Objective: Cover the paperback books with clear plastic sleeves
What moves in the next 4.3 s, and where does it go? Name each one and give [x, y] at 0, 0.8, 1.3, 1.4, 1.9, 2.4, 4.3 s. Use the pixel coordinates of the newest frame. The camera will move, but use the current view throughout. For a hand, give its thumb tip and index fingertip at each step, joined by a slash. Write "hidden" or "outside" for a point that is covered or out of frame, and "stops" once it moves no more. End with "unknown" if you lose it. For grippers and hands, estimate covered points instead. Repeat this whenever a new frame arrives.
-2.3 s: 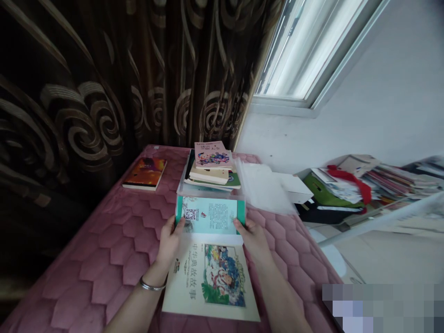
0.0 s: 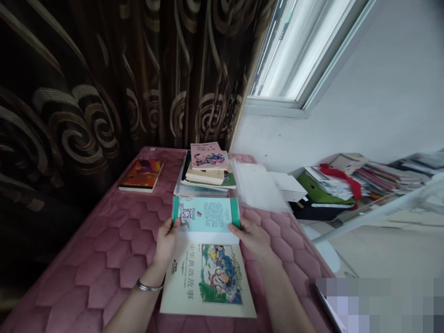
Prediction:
clear plastic book sleeve: [206, 215] [205, 214] [205, 215] [208, 216] [206, 215] [206, 214] [198, 211]
left hand: [182, 220]/[182, 223] [182, 220]/[180, 226] [181, 219]/[181, 225] [181, 219]/[181, 225] [181, 219]/[179, 226] [181, 219]/[181, 225] [174, 215]/[172, 216]
right hand: [229, 225]/[228, 227] [233, 226]/[232, 234] [235, 227]/[236, 235] [236, 227]/[236, 235] [236, 229]/[235, 235] [235, 229]/[235, 236] [233, 259]/[232, 262]

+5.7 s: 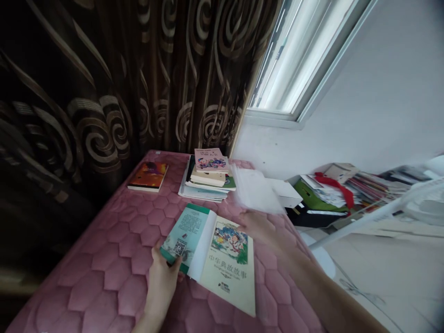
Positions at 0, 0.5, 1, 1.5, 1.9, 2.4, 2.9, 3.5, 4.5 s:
left hand: [178, 254]/[166, 245] [173, 270]/[172, 257] [197, 252]/[190, 231] [198, 253]/[188, 234] [191, 259]/[186, 236] [178, 282]/[169, 257] [187, 263]/[181, 246] [183, 262]/[179, 245] [213, 264]/[198, 243]
right hand: [236, 228]/[235, 225] [206, 252]/[202, 240] [205, 252]/[203, 240] [176, 236]/[175, 223] [182, 217]/[184, 207] [182, 219]/[183, 208] [173, 247]/[169, 234] [175, 230]/[179, 217] [184, 221]/[189, 211]

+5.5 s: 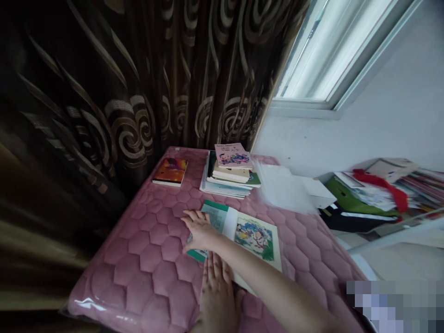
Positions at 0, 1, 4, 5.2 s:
green illustrated paperback book: [232, 246] [231, 244] [244, 250] [238, 247]
clear plastic book sleeve: [211, 231] [213, 232] [245, 250] [238, 247]
left hand: [242, 287]/[224, 259] [195, 235]/[189, 228] [254, 242]/[246, 222] [253, 271]/[256, 246]
right hand: [182, 251]/[181, 218] [226, 253]/[222, 237] unknown

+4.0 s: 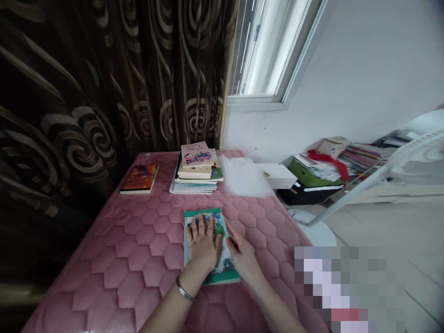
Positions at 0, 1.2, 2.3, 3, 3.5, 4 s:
left hand: [218, 235]/[211, 217] [218, 262]/[219, 238] [217, 286]/[223, 259] [219, 286]/[222, 259] [233, 271]/[225, 258] [226, 272]/[223, 257]

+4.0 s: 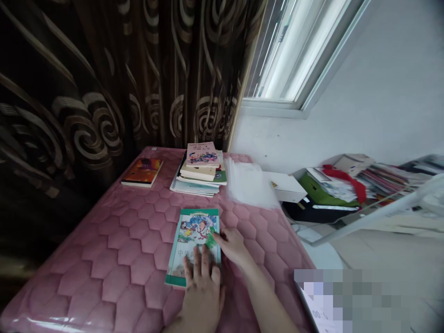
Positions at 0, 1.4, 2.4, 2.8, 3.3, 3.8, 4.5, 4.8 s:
green illustrated paperback book: [195, 244] [192, 226] [191, 226] [191, 226] [191, 226] [191, 226] [193, 225] [198, 249]
clear plastic book sleeve: [196, 244] [192, 224] [192, 224] [192, 222] [193, 223] [194, 210] [194, 196] [199, 203]
right hand: [213, 233]/[217, 241] [188, 249]/[184, 247] [214, 236]/[209, 238] [190, 233]/[190, 234] [219, 233]/[217, 238] [225, 214]/[222, 218] [225, 189]/[221, 191] [227, 188]/[224, 191]

